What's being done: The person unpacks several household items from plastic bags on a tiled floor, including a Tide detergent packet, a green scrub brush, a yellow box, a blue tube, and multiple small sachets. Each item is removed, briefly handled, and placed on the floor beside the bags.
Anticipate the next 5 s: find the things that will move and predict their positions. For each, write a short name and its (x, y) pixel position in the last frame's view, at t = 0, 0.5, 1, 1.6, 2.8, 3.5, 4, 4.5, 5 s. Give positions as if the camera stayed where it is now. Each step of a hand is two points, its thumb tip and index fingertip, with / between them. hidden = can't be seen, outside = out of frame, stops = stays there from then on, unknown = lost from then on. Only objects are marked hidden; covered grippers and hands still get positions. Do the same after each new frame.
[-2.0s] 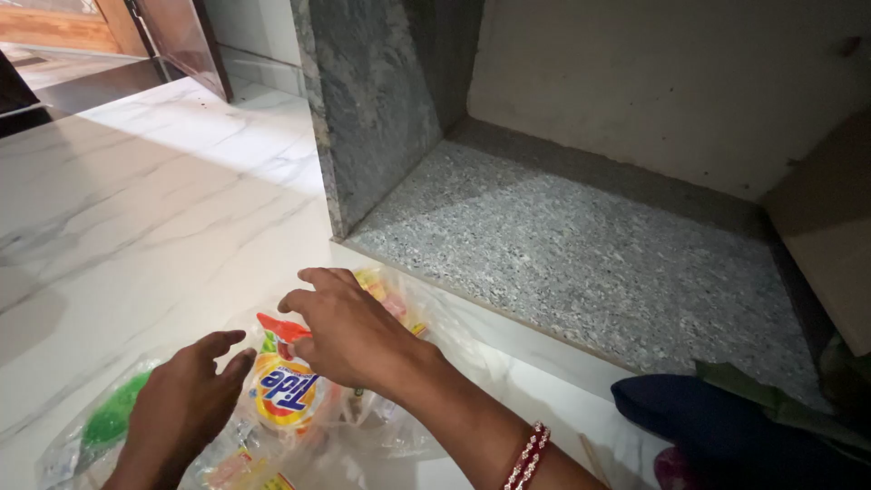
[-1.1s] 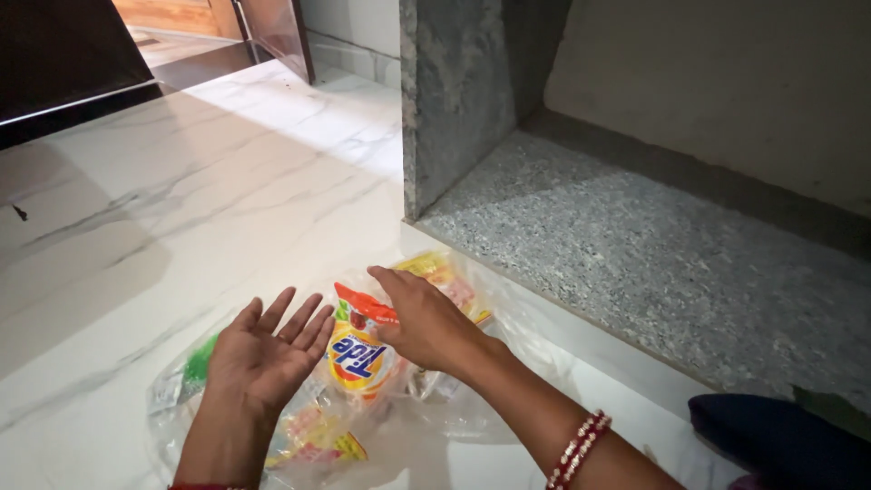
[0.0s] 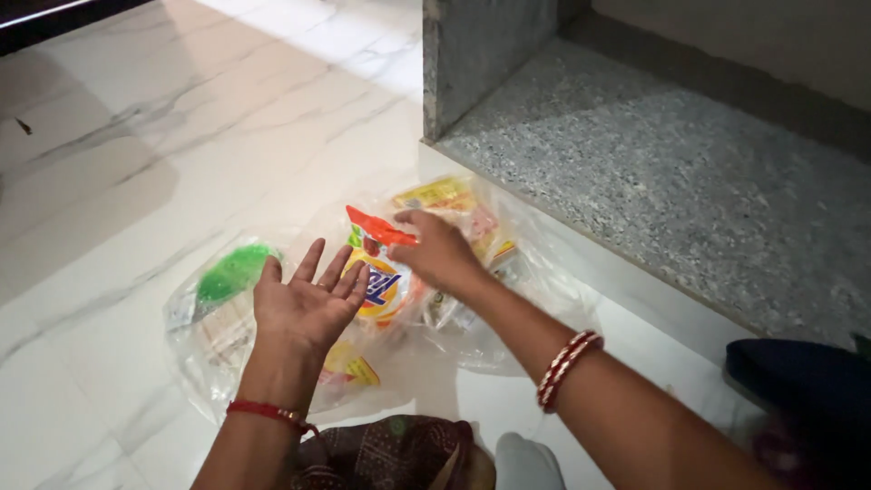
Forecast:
orange Tide detergent packet: (378, 269) (375, 282) (373, 252) (384, 234) (366, 82) (374, 167) (355, 166) (311, 173) (393, 211)
left hand: (269, 262)/(324, 242) (295, 274)/(343, 261) (329, 253)/(335, 244) (365, 256)/(374, 259) (307, 153)/(330, 157) (357, 180)/(358, 182) (363, 242)/(353, 188) (327, 199)/(325, 178) (365, 213)/(373, 201)
right hand: (394, 253)/(403, 218) (399, 294)/(399, 278) (392, 232)/(401, 238) (427, 149)/(433, 120) (441, 112)/(409, 128) (432, 171)/(415, 174) (415, 220)/(412, 170) (431, 200)/(432, 214) (433, 158)/(421, 143)

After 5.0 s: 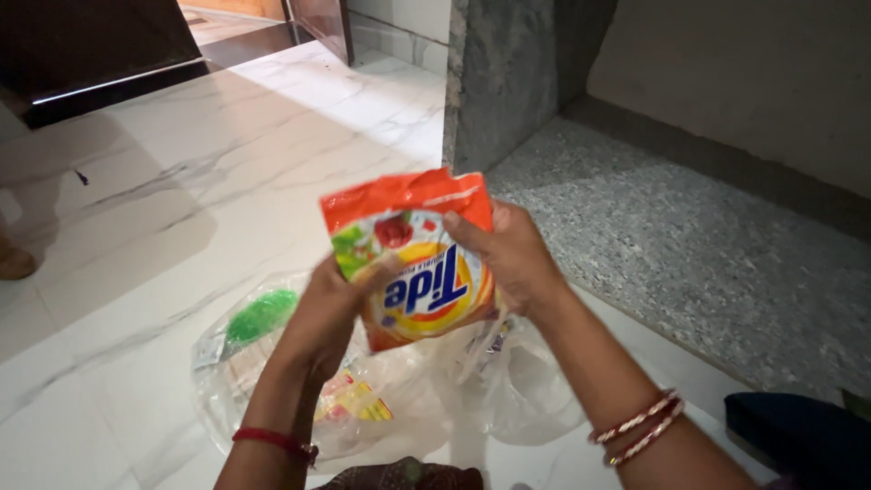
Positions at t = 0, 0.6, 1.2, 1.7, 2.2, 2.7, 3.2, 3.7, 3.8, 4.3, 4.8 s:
orange Tide detergent packet: (412, 261) (402, 264) (379, 237) (380, 248) (394, 244) (395, 266) (383, 257) (369, 247) (380, 248) (428, 250) (500, 173)
left hand: (391, 262)/(396, 253) (332, 204)/(350, 206) (303, 180)/(318, 174) (367, 177)/(367, 175) (370, 195)/(388, 179) (368, 197)/(376, 201) (339, 176)/(352, 192) (314, 179)/(330, 187) (316, 226)/(324, 224) (416, 248)/(425, 256) (488, 191)/(487, 198)
right hand: (449, 219)/(438, 207) (440, 227)/(434, 220) (423, 190)/(428, 139) (426, 195)/(427, 182) (435, 175)/(429, 177) (426, 186)/(425, 179) (464, 200)/(456, 201) (434, 189)/(430, 187) (433, 185)/(429, 185) (494, 197)/(520, 152) (552, 203)/(537, 187)

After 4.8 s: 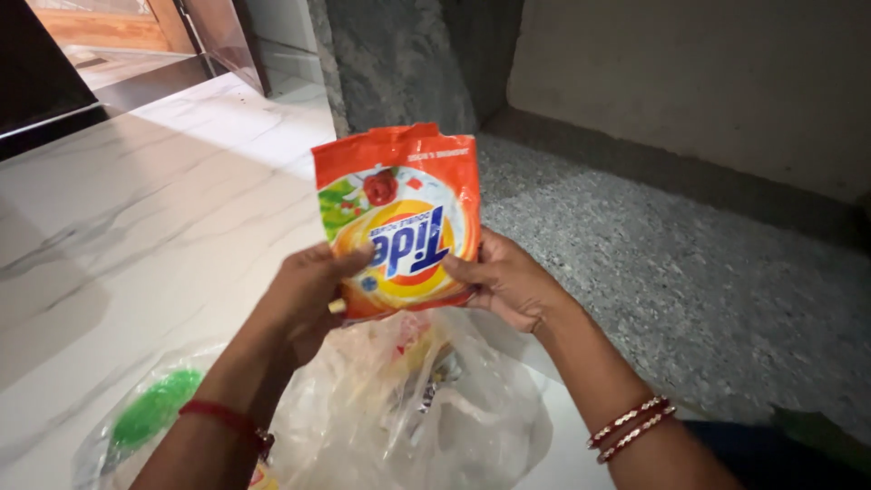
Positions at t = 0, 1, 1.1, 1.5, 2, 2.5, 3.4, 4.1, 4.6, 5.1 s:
orange Tide detergent packet: (399, 220) (414, 197) (406, 196) (396, 189) stops
green scrub brush: (157, 407) (157, 407) (157, 407) (157, 407) (157, 407) (157, 407) (157, 407) (186, 401) (179, 408) (115, 426)
soap pack in yellow and red wrapper: outside outside outside outside outside outside outside (214, 474) stops
clear plastic bag: (157, 436) (157, 436) (157, 436) (157, 436) (157, 436) (157, 436) (214, 454) (246, 427) (267, 431) (262, 429)
left hand: (373, 254)/(379, 258) (396, 212)/(387, 214) (394, 213)/(386, 219) (387, 215)/(377, 218) (344, 236)/(346, 237) (279, 347)/(298, 333) outside/(110, 470) (115, 443)/(113, 399) (148, 420)/(139, 407) (81, 416)/(48, 423)
right hand: (445, 259)/(435, 236) (437, 174)/(436, 159) (430, 194)/(437, 171) (415, 206)/(439, 181) (398, 245)/(399, 230) (277, 359)/(272, 330) outside/(246, 425) (192, 386)/(182, 369) (155, 433)/(197, 371) (93, 426)/(120, 369)

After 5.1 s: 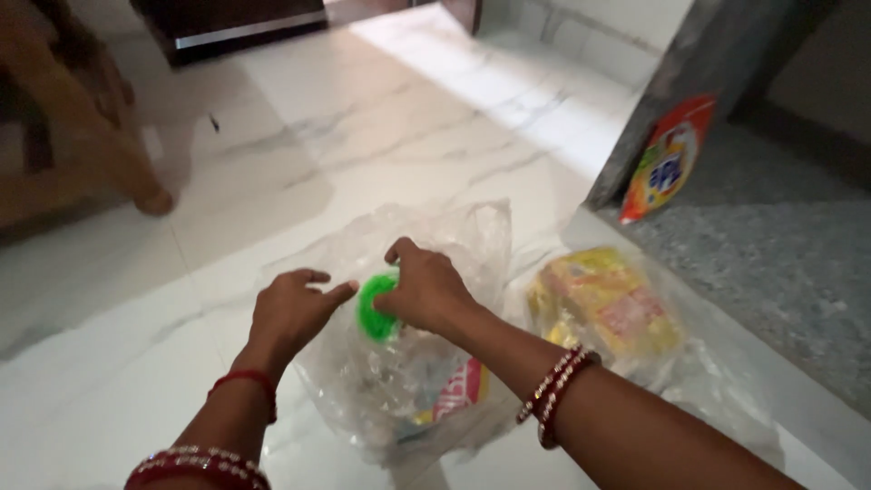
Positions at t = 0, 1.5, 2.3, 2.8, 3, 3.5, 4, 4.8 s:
green scrub brush: (380, 306) (595, 201) (653, 206) (592, 195) (663, 167) (756, 226) (703, 226) (719, 162)
left hand: (354, 287)/(317, 282) (630, 216)/(566, 203) (685, 256)/(640, 187) (619, 246)/(579, 179) (626, 236)/(596, 191) (728, 223)/(699, 215) (748, 209)/(733, 218) (626, 152)/(620, 150)
right hand: (380, 300)/(395, 258) (741, 194)/(625, 190) (725, 169)/(669, 178) (684, 256)/(645, 172) (754, 210)/(705, 154) (790, 237)/(760, 230) (718, 232)/(713, 235) (668, 165)/(646, 148)

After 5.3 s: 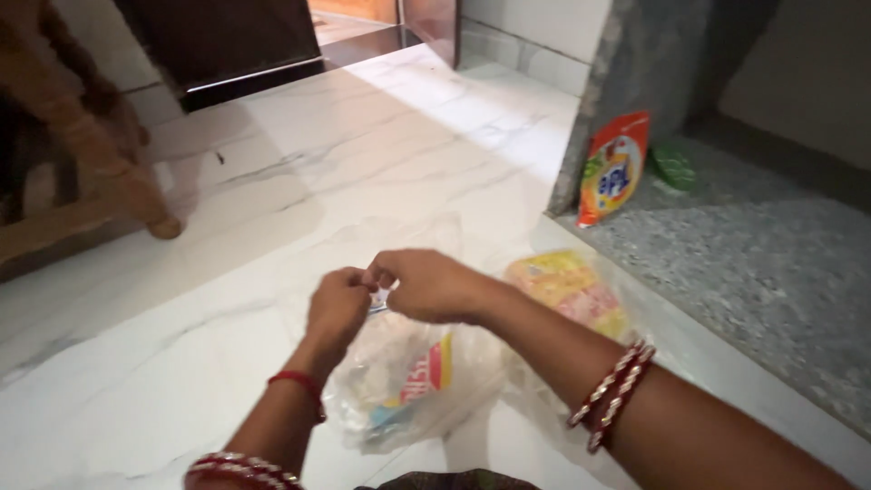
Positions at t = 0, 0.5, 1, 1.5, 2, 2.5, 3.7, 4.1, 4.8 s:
soap pack in yellow and red wrapper: (401, 361) (407, 365) (408, 371) (470, 407) (452, 413) (461, 435) (495, 245) (432, 228) (451, 220)
clear plastic bag: (401, 347) (394, 351) (393, 348) (447, 372) (434, 372) (423, 358) (549, 452) stops
left hand: (362, 295)/(375, 282) (357, 382)/(357, 355) (395, 403)/(368, 332) (435, 446)/(432, 358) (416, 435)/(410, 378) (446, 362)/(434, 372) (425, 258)/(442, 264) (467, 217)/(518, 224) (390, 210)/(416, 185)
right hand: (400, 297)/(380, 282) (458, 369)/(443, 352) (437, 379)/(418, 333) (529, 405)/(502, 374) (490, 398)/(461, 358) (448, 420)/(436, 362) (557, 219)/(539, 250) (517, 190)/(474, 240) (619, 113)/(497, 158)

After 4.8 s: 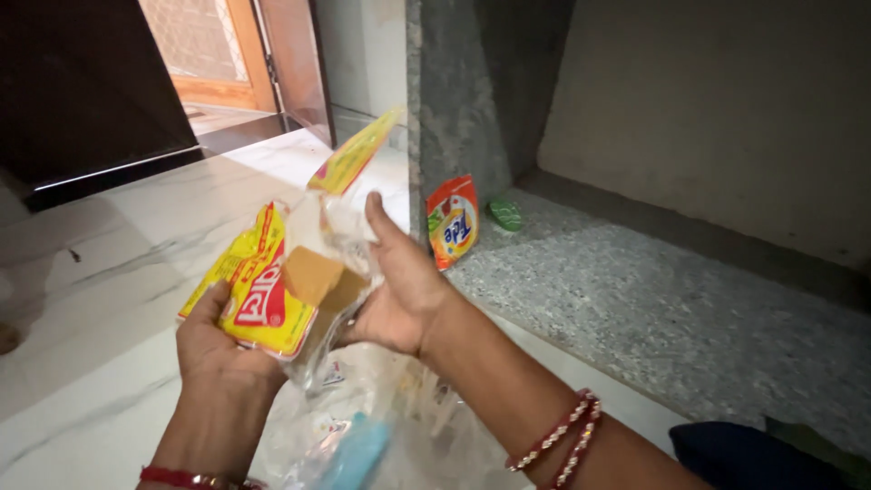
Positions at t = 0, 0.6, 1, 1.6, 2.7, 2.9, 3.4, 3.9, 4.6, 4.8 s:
soap pack in yellow and red wrapper: (288, 283) (286, 230) (269, 246) (283, 262) (282, 257) (266, 264) (282, 278) (333, 297) (332, 324) (319, 290)
left hand: (224, 282)/(253, 258) (268, 230)/(263, 192) (263, 238)/(255, 218) (280, 252)/(279, 233) (235, 237)/(264, 243) (230, 240)/(262, 241) (271, 269)/(284, 236) (341, 279)/(345, 234) (317, 279)/(331, 258) (312, 291)/(325, 262)
right hand: (371, 195)/(302, 231) (354, 235)/(374, 188) (333, 174)/(309, 160) (382, 147)/(357, 146) (224, 339)/(217, 279) (241, 288)/(241, 234) (373, 210)/(404, 240) (282, 231)/(336, 180) (256, 249)/(273, 230) (302, 206)/(305, 191)

